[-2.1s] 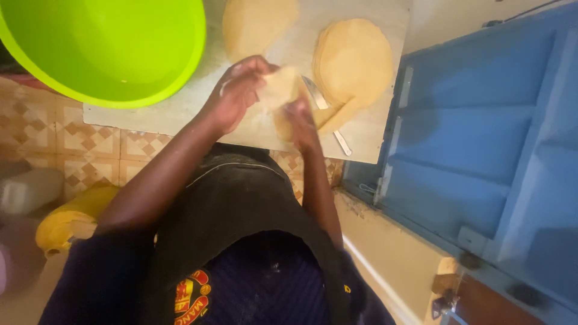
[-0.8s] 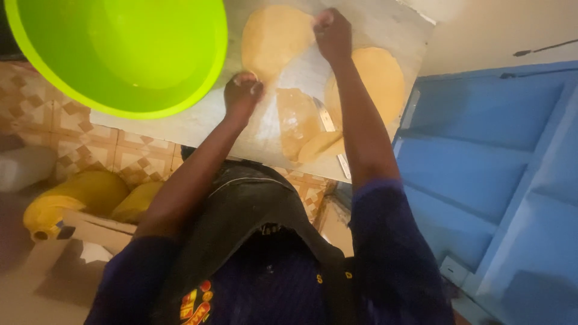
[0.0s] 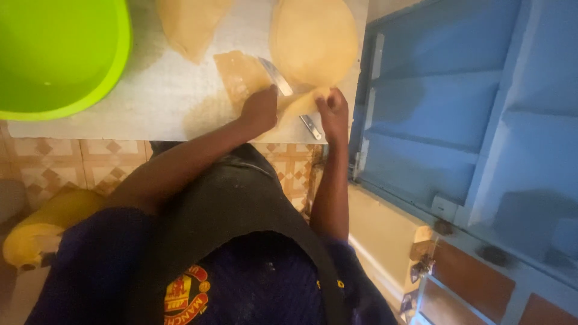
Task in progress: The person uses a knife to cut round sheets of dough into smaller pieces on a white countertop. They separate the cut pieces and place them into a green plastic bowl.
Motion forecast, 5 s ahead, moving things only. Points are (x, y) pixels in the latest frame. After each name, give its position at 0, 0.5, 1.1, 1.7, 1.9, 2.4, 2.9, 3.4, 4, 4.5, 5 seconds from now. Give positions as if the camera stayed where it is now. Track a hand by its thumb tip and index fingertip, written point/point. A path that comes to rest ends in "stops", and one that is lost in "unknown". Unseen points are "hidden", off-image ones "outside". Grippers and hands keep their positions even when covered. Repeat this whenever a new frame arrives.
thin half-round dough sheet: (300, 105) (300, 114) (226, 131) outside outside (178, 32) stops
thin half-round dough sheet: (242, 76) (242, 76) (242, 76) (242, 76) (242, 76) (242, 76) (244, 90) (244, 92) (239, 92) (234, 95) (240, 95)
left hand: (274, 112)/(273, 90) (270, 104)/(266, 98) (208, 103)/(214, 101) (181, 34)/(175, 35) (182, 45)/(175, 54) (176, 62)/(172, 64) (210, 78)/(208, 70) (230, 114)/(227, 109) (226, 120)/(234, 109) (230, 120)/(234, 113) (234, 122)/(239, 112)
right hand: (318, 96)/(324, 102) (336, 116)/(349, 108) (271, 123)/(270, 107) outside outside (257, 27)/(252, 24) (261, 132)/(264, 123) (251, 132)/(252, 130) (230, 122)/(234, 122) (234, 124)/(233, 126) (239, 120)/(244, 119)

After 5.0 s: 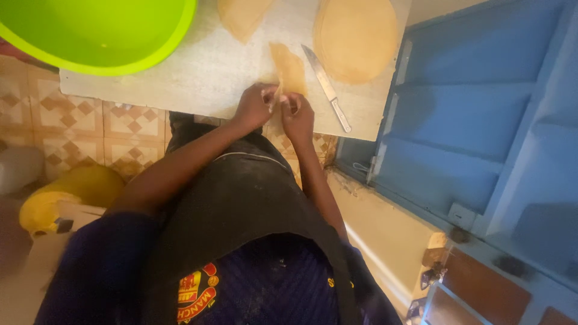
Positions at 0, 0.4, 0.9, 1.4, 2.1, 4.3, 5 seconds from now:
thin half-round dough sheet: (289, 71) (288, 87) (294, 84) (291, 100) (298, 84) (297, 86) (272, 68)
left hand: (276, 100)/(281, 91) (273, 99)/(276, 84) (278, 72)/(281, 62) (294, 72)/(296, 70) (294, 49)/(291, 44) outside (244, 76)/(236, 63)
right hand: (283, 97)/(286, 98) (295, 95)/(296, 99) (301, 100)/(303, 101) (310, 78)/(309, 75) (329, 94)/(330, 92) (318, 107)/(326, 112) (305, 79)/(303, 73)

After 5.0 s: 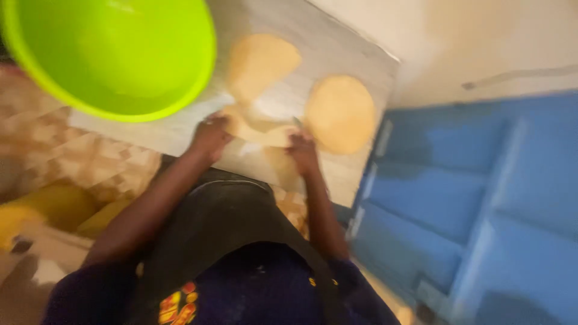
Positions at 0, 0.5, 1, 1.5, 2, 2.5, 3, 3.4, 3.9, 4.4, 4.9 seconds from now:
kitchen knife: (298, 124) (298, 124) (298, 124) (298, 124) (298, 124) (298, 124) (360, 149) (406, 170) (470, 129) (444, 115) (444, 115)
thin half-round dough sheet: (261, 131) (259, 61) (261, 67) (261, 67) (261, 67) hidden hidden hidden hidden hidden hidden
thin half-round dough sheet: (282, 164) (282, 164) (280, 139) (288, 155) (273, 131) (263, 57) (263, 65) stops
left hand: (235, 134)/(229, 122) (236, 89)/(231, 83) (266, 131)/(267, 115) (269, 141)/(266, 138) (244, 129)/(245, 121) (232, 89)/(229, 80) (296, 122)/(301, 115) (335, 114)/(355, 97) (343, 119)/(357, 84) (346, 113)/(361, 85) (340, 116)/(359, 88)
right hand: (290, 143)/(288, 138) (294, 52)/(296, 54) (293, 137)/(295, 134) (290, 174)/(302, 171) (300, 128)/(308, 117) (309, 76)/(310, 68) (323, 171)/(319, 172) (346, 183)/(344, 185) (351, 124)/(355, 125) (343, 122)/(353, 115) (343, 121)/(348, 119)

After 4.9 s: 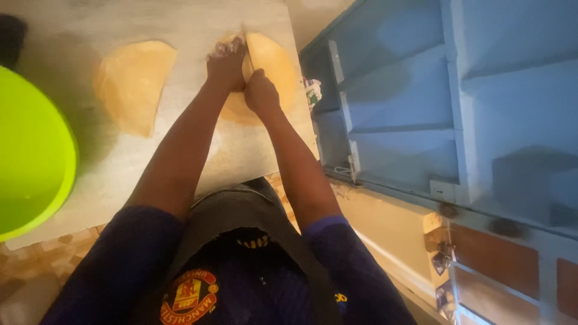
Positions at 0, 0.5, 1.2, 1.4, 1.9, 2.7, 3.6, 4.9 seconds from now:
kitchen knife: (249, 60) (249, 65) (250, 61) (254, 67) (256, 72) (257, 70) (257, 75) (267, 97)
left hand: (245, 85)/(243, 44) (247, 85)/(240, 40) (253, 76)/(239, 36) (247, 90)/(242, 39) (247, 92)/(241, 39) (248, 93)/(241, 39) (252, 78)/(244, 42) (253, 76)/(243, 41)
right hand: (252, 86)/(257, 81) (251, 87)/(262, 80) (246, 83)/(254, 81) (257, 95)/(261, 89) (257, 93)/(264, 88) (263, 96)/(272, 82) (263, 107)/(268, 94) (271, 127)/(272, 121)

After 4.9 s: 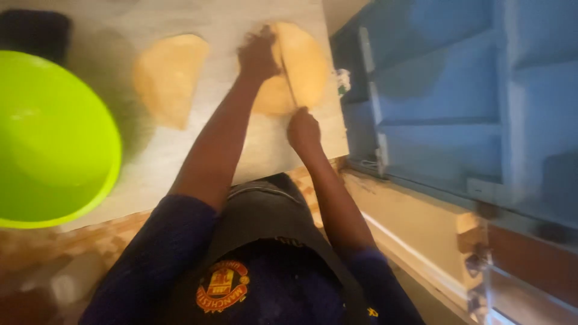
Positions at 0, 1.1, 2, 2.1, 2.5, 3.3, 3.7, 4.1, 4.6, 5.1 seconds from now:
kitchen knife: (292, 92) (278, 73) (289, 85) (288, 97) (291, 97) (286, 109) (290, 121) (284, 101) (288, 122) (293, 142)
left hand: (278, 71)/(269, 34) (280, 77)/(270, 34) (278, 99)/(270, 46) (278, 98)/(271, 48) (280, 101)/(271, 49) (281, 104)/(270, 50) (280, 104)/(269, 49) (282, 109)/(270, 51) stops
right hand: (295, 122)/(297, 116) (285, 106)/(294, 88) (295, 114)/(299, 105) (298, 125)/(306, 110) (298, 125)/(306, 112) (290, 142)/(301, 121) (298, 152)/(306, 134) (293, 135)/(298, 119) (297, 160)/(307, 138) (304, 171)/(310, 155)

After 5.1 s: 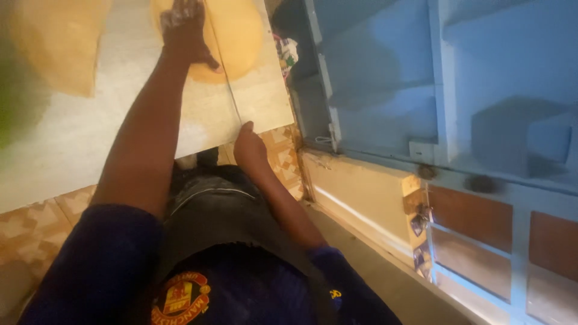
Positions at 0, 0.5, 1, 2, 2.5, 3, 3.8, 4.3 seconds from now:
kitchen knife: (237, 109) (228, 80) (210, 11) (235, 147) (192, 120) stops
left hand: (218, 69)/outside (216, 66)/outside (208, 56)/outside (203, 50)/outside (166, 19)/outside outside outside outside
right hand: (247, 137)/(254, 119) (237, 112)/(240, 101) (205, 54)/(220, 34) (234, 165)/(244, 168) (230, 107)/(231, 107) (302, 51)/(300, 55) (293, 46)/(292, 44) (293, 52)/(291, 52)

